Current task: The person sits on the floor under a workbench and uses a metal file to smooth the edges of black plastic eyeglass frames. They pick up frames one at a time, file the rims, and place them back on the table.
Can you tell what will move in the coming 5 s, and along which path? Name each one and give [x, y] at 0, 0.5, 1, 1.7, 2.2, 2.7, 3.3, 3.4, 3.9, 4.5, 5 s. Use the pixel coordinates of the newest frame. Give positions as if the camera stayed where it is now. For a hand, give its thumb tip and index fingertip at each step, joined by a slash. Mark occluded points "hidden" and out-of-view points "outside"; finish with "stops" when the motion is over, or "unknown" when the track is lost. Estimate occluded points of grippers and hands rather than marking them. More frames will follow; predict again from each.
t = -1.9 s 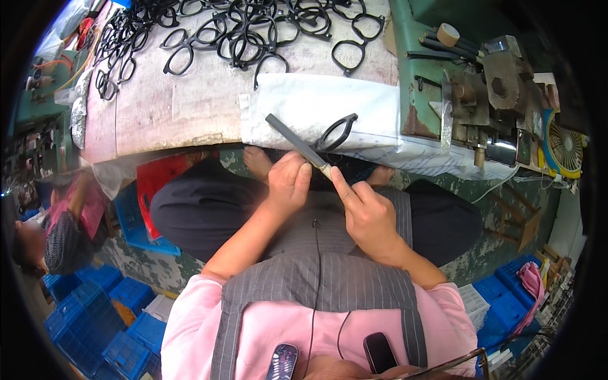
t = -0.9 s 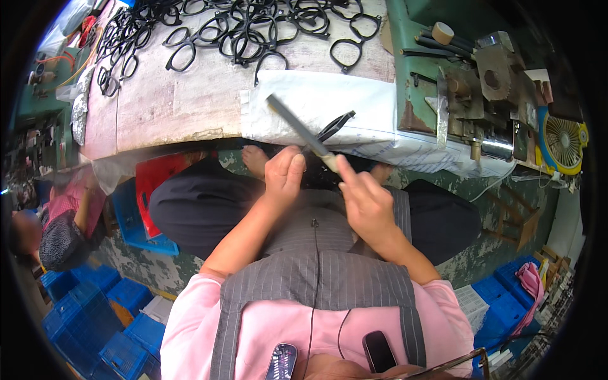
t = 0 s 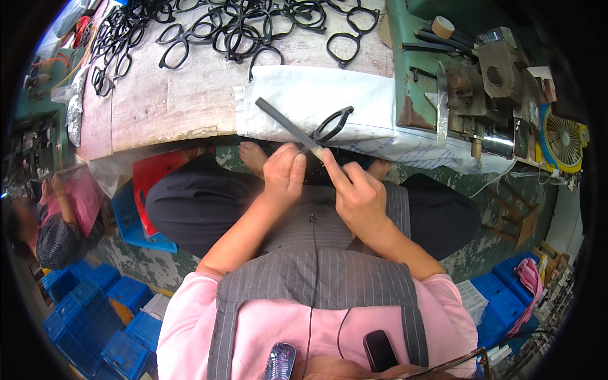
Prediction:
gray hand file with pale collar: [292, 129] [296, 123] [302, 132] [299, 135] [296, 124] [301, 141] [302, 138] [301, 139] [324, 142] [367, 135] [360, 128]
black plastic eyeglass frame: [354, 34] [354, 34] [354, 34] [354, 34] [354, 34] [354, 34] [354, 34] [354, 34] [354, 34] [352, 34] [307, 121]
left hand: [302, 155]/[303, 154] [304, 155]/[302, 160] [304, 155]/[301, 163] [306, 157]/[304, 161] [307, 157]/[302, 163] [307, 156]/[303, 165] [302, 154]/[301, 162] [302, 154]/[301, 162] [301, 160]/[297, 158] [328, 40]/[320, 39] [294, 134]/[290, 139]
right hand: [343, 183]/[325, 155] [342, 175]/[325, 147] [332, 179]/[321, 170] [335, 177]/[333, 165] [335, 172]/[335, 157] [336, 181]/[334, 167] [333, 176]/[334, 161] [333, 177]/[334, 163] [355, 193]/[354, 175] [378, 185]/[374, 168] [374, 180]/[354, 175]

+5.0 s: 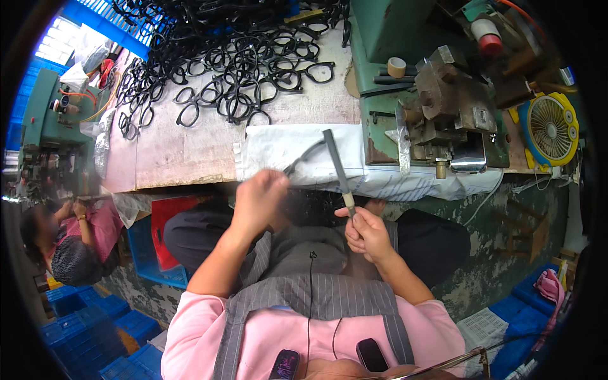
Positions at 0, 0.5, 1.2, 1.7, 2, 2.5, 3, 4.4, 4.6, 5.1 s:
gray hand file with pale collar: [339, 171] [320, 174] [323, 174] [292, 193] [297, 201] [284, 187] [283, 182] [283, 184] [287, 193] [282, 192]
black plastic eyeglass frame: [290, 169] [280, 188] [288, 194] stops
left hand: [282, 180]/[280, 184] [270, 201]/[275, 208] [287, 206]/[294, 210] [287, 203]/[290, 201] stops
right hand: [354, 215]/[338, 212] [343, 209]/[323, 216] [337, 218]/[326, 216] [321, 219]/[326, 216] [324, 227]/[330, 224] [315, 216]/[322, 213] stops

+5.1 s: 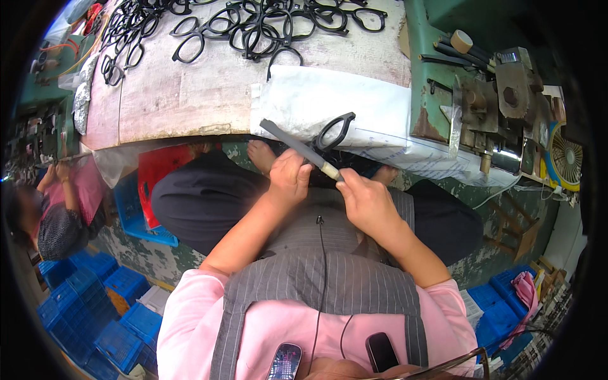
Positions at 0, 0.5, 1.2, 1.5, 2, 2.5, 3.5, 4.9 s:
gray hand file with pale collar: [302, 150] [302, 134] [357, 116] [348, 121] [358, 131] [364, 134] [326, 157] [328, 158]
black plastic eyeglass frame: [314, 150] [315, 148] [329, 145] [320, 141] [309, 138] [320, 147] [324, 150] [327, 146]
left hand: [311, 163]/[310, 161] [311, 162]/[307, 162] [331, 169]/[326, 164] [317, 158]/[323, 160] [303, 154]/[315, 163] [315, 160]/[321, 164] [316, 161]/[317, 166] [323, 159]/[322, 158]
right hand: [339, 184]/[345, 179] [338, 175]/[341, 166] [344, 173]/[337, 175] [347, 169]/[330, 171] [369, 172]/[351, 185] [378, 169]/[355, 180] [354, 194]/[362, 187] [363, 200]/[366, 185]

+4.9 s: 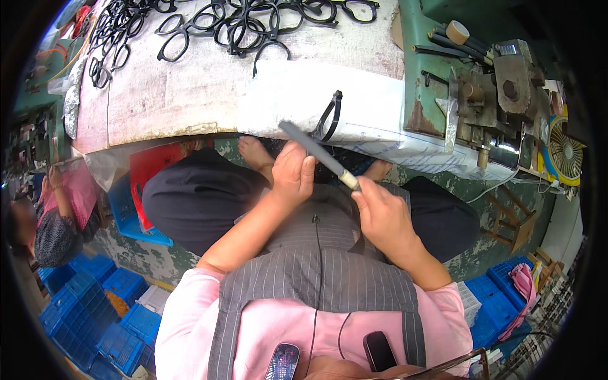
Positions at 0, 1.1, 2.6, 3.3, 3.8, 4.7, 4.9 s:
gray hand file with pale collar: [319, 154] [321, 147] [311, 130] [308, 130] [304, 171] [358, 120] [362, 121]
black plastic eyeglass frame: [317, 142] [318, 142] [318, 142] [317, 141] [327, 152] hidden hidden
left hand: [314, 155]/[313, 154] [313, 155]/[311, 154] [311, 156]/[310, 155] [313, 158]/[309, 154] [318, 171]/[315, 166] [336, 125]/[337, 120] [245, 12]/[231, 18]
right hand: [356, 197]/[359, 181] [354, 186]/[361, 180] [344, 173]/[352, 168] [342, 174]/[349, 168] [341, 204]/[342, 187] [374, 169]/[378, 159] [379, 169]/[383, 159]

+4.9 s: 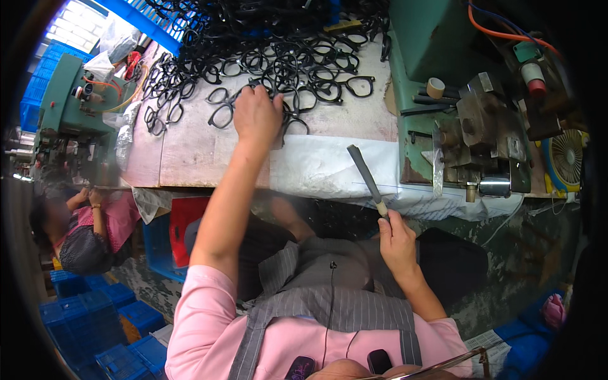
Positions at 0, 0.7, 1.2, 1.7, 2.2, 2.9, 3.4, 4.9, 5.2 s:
gray hand file with pale collar: [368, 180] [357, 188] [327, 205] [320, 197] [320, 191] [317, 187] [316, 185] [331, 208] [318, 187]
black plastic eyeglass frame: [277, 101] [317, 197] [327, 201] stops
left hand: [275, 93]/[265, 97] [313, 204]/[319, 213] [326, 213]/[323, 214] stops
right hand: [383, 219]/[386, 210] [373, 228]/[376, 216] [355, 235]/[357, 223] [347, 225]/[352, 219] [348, 227]/[352, 219] [346, 223]/[351, 215] [345, 219]/[349, 210] [355, 237]/[356, 231] [345, 219]/[351, 218]

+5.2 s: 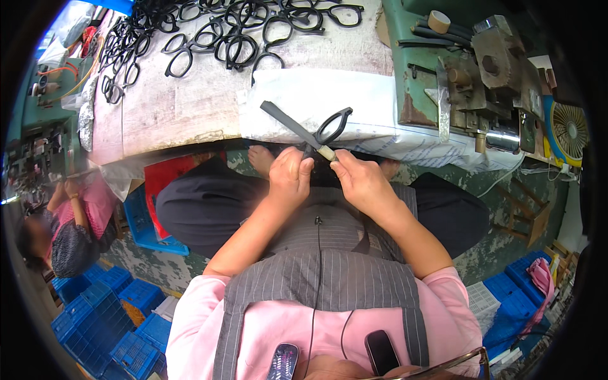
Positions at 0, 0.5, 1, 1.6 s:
gray hand file with pale collar: [299, 131] [297, 112] [329, 115] [347, 118]
left hand: [310, 156]/[306, 163] [309, 158]/[303, 159] [329, 164]/[325, 161] [301, 150]/[315, 155]
right hand: [334, 166]/[341, 165] [341, 149]/[350, 130] [337, 163]/[323, 169] [366, 156]/[345, 161]

